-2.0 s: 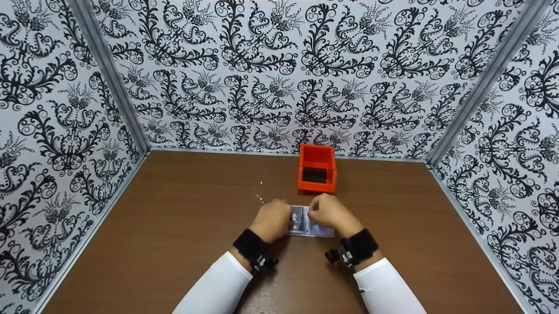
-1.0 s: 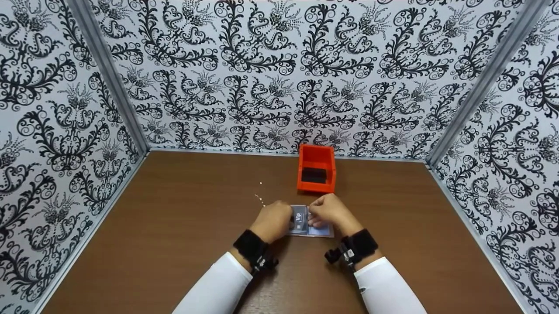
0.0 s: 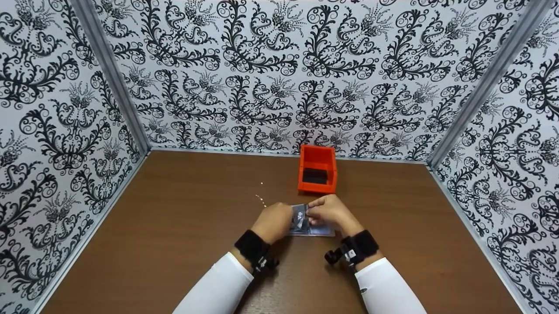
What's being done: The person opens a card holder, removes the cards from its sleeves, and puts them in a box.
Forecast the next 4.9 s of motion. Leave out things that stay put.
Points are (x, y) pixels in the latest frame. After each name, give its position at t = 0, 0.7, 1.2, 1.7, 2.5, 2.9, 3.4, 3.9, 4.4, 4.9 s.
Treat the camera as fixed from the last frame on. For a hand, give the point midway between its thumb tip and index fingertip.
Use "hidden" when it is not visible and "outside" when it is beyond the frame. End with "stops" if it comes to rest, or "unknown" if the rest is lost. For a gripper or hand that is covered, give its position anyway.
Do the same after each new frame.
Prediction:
black VIP card: (300, 219) (300, 218) (308, 217) (315, 197) (312, 177) (310, 176) (310, 176) (311, 175) stops
right hand: (308, 213) (306, 219) (315, 216) (321, 197) (320, 178) (318, 181) (318, 186) (314, 188) (315, 192) (321, 210)

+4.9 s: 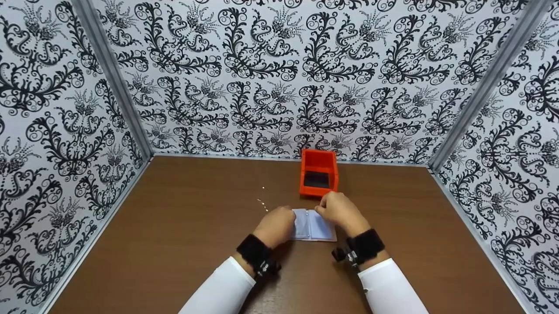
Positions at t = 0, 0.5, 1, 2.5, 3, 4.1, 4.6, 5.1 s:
right hand: (322, 214) (324, 217) (323, 217) (320, 217) (304, 235) (311, 226) (316, 219) (330, 222)

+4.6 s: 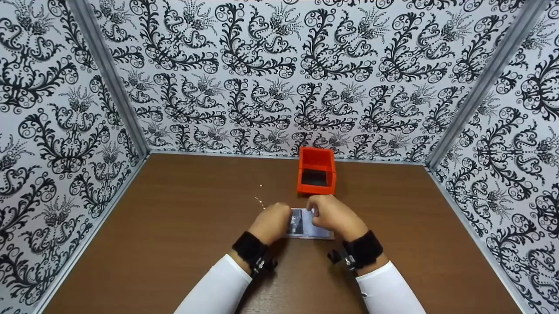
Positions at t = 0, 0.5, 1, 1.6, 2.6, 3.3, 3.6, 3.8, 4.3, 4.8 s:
right hand: (314, 217) (327, 220) (329, 227) (317, 219) (313, 220) (308, 216) (310, 216) (309, 216) (305, 218) (306, 222)

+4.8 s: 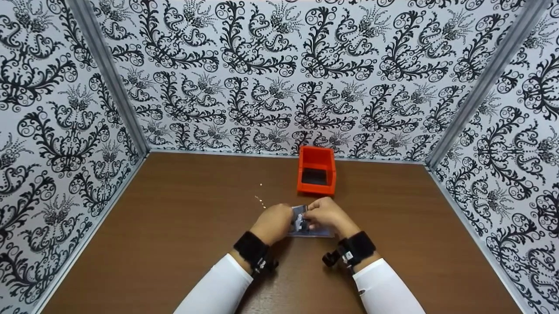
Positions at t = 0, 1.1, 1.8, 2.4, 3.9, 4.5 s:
black VIP card: (301, 220) (315, 215) (314, 201) (312, 176) stops
right hand: (306, 221) (320, 213) (319, 200) (319, 178) (313, 187) (311, 192)

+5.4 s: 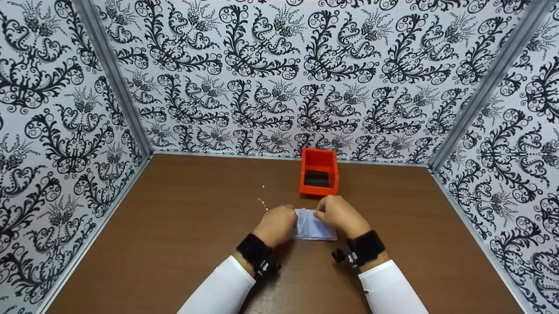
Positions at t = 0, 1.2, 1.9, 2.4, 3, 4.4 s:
right hand: (317, 218) (318, 218) (310, 228) (310, 230) (316, 217) (325, 222)

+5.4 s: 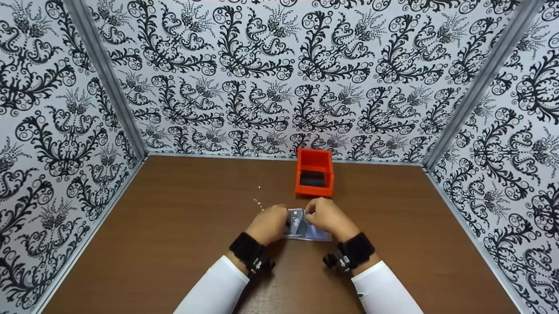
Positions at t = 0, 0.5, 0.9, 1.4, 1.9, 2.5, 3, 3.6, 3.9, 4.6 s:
black VIP card: (296, 222) (298, 222) (299, 221) (300, 221) (300, 221) (312, 212) (310, 188) (309, 179) stops
right hand: (309, 219) (308, 218) (307, 220) (307, 218) (304, 222) (318, 215) (316, 192) (317, 181) (316, 186) (313, 191)

